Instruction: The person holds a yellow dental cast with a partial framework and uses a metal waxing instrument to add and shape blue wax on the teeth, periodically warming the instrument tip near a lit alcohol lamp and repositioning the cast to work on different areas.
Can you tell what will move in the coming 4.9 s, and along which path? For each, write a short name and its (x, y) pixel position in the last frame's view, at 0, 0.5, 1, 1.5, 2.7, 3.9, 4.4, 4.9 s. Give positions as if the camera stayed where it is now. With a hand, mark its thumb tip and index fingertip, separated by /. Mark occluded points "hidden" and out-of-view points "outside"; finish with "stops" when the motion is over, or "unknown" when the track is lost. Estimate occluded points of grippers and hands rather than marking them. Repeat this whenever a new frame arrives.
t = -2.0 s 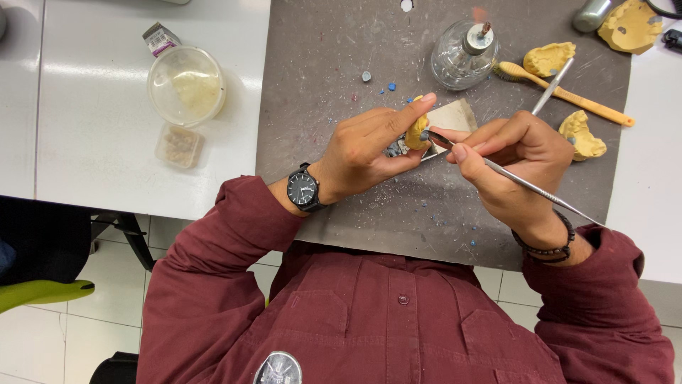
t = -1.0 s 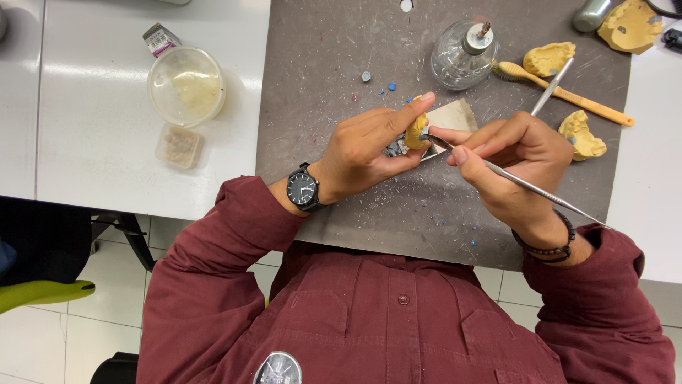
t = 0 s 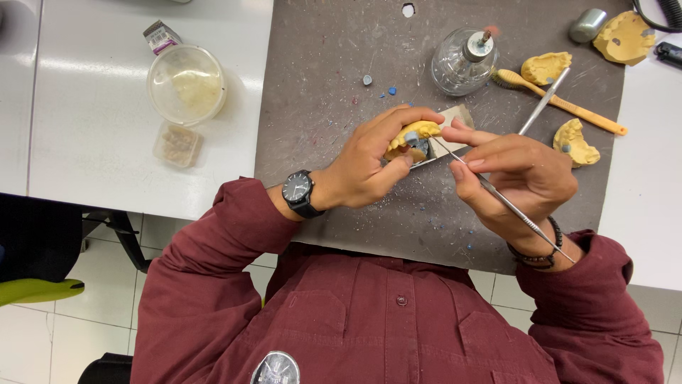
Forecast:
yellow dental arch cast with blue wax tooth: (411, 135) (412, 140) (412, 140) (412, 140) (406, 119) (396, 126) (399, 116) (376, 92)
thin double-ended metal waxing instrument: (503, 199) (494, 205) (495, 205) (495, 204) (578, 146) (491, 152) stops
left hand: (407, 158)/(432, 120) (411, 160)/(433, 119) (413, 161)/(433, 121) (413, 160)/(434, 120) (395, 137)/(421, 78) (411, 140)/(406, 107) (417, 126)/(412, 95) (398, 100)/(382, 69)
right hand: (451, 164)/(469, 162) (444, 168)/(463, 168) (443, 167)/(462, 167) (443, 167)/(460, 165) (549, 94)/(539, 122) (560, 165)/(575, 149) (562, 218)/(573, 198) (537, 191)/(546, 168)

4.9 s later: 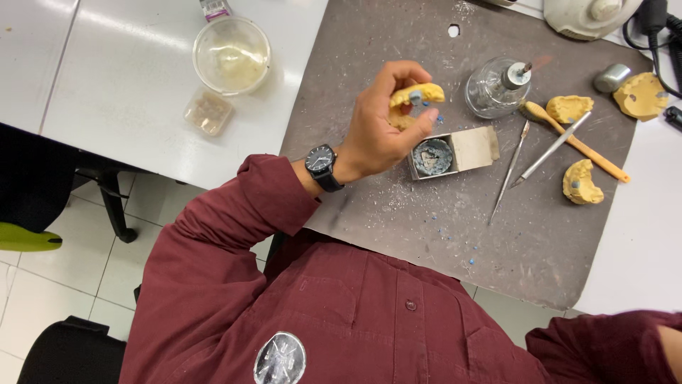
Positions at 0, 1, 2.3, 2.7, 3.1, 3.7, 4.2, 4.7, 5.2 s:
yellow dental arch cast with blue wax tooth: (411, 100) (418, 104) (434, 146) (435, 146) (433, 149) (428, 133) (428, 124) (445, 135) (445, 148)
silver-handled craft scalpel: (551, 149) (551, 149) (551, 149) (551, 149) (551, 149) (551, 149) (578, 147) hidden (608, 192)
small blue-grey wax crown: hidden (498, 128) (460, 144) (461, 144) (461, 146) (512, 150) (508, 152) hidden hidden
left hand: (430, 112)/(422, 79) (437, 124)/(430, 85) (448, 168)/(450, 124) (448, 170)/(451, 123) (448, 172)/(454, 125) (447, 158)/(444, 106) (447, 156)/(461, 98) (453, 169)/(471, 99) (451, 180)/(478, 112)
right hand: (554, 215)/(566, 195) (491, 138)/(496, 123) (451, 154)/(463, 137) (448, 158)/(463, 138) (450, 155)/(462, 140) (512, 161)/(524, 146) (550, 159)/(559, 152) (530, 143)/(549, 136) (477, 166)/(495, 159)

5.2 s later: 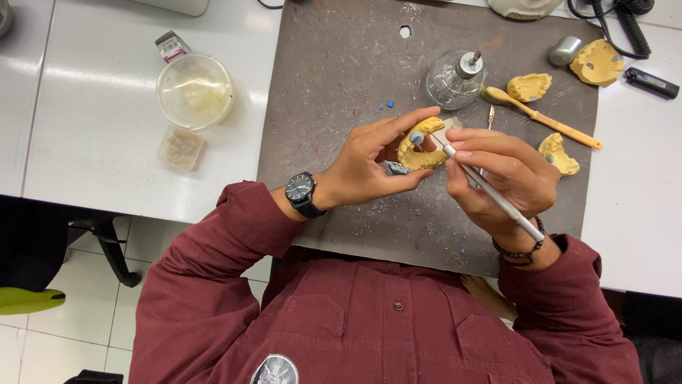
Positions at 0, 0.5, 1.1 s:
right hand: (447, 158)/(462, 149) (439, 164)/(455, 160) (437, 165)/(453, 160)

